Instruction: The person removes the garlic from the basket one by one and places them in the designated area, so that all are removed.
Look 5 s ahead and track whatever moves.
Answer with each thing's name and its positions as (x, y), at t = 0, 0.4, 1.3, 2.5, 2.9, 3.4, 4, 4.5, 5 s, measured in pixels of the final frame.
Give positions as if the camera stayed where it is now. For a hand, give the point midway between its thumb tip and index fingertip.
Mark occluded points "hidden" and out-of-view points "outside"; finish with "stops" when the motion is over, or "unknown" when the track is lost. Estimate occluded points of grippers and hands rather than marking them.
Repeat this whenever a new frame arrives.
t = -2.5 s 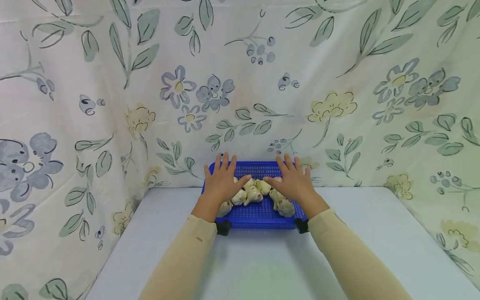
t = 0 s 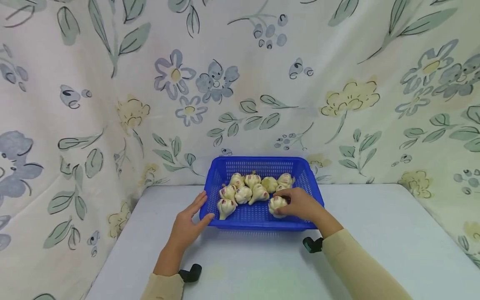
garlic bulb: (277, 207) (277, 202) (284, 188) (335, 191) (330, 195) (329, 191) stops
right hand: (274, 206) (275, 200) (284, 185) (340, 189) (337, 192) stops

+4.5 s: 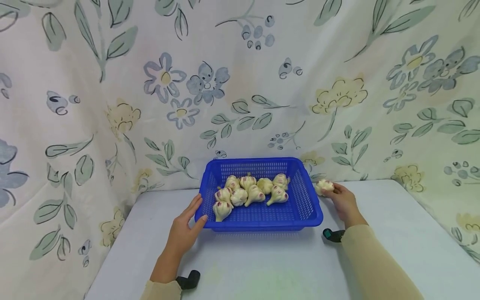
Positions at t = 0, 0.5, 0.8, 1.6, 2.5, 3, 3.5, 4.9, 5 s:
garlic bulb: (281, 181) (281, 181) (281, 181) (281, 181) (281, 181) (281, 181) (280, 181) (272, 175) (271, 174)
right hand: (329, 187) (329, 187) (329, 186) (329, 187) (338, 172) (298, 147) (278, 171) (271, 174) (269, 172)

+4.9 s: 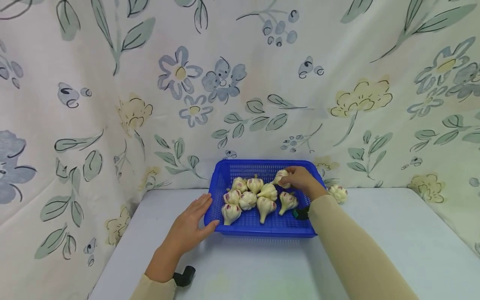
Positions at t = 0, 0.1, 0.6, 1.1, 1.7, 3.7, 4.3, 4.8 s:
garlic bulb: (283, 178) (282, 177) (280, 176) (276, 170) (294, 154) (362, 196) (359, 197) (358, 197)
right hand: (282, 177) (281, 175) (278, 174) (274, 169) (293, 152) (365, 191) (362, 192) unknown

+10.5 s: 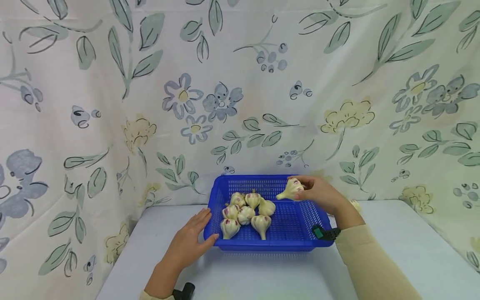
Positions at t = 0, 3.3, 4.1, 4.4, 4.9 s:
garlic bulb: (293, 189) (372, 210) (370, 209) stops
right hand: (291, 189) (379, 208) stops

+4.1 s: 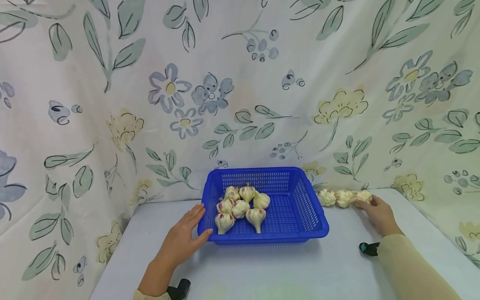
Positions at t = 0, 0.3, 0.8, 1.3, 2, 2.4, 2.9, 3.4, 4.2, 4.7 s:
right hand: (367, 198) (367, 198) (369, 198) (374, 184) (289, 157) (266, 182) (262, 195) (261, 200) (259, 197) (257, 192)

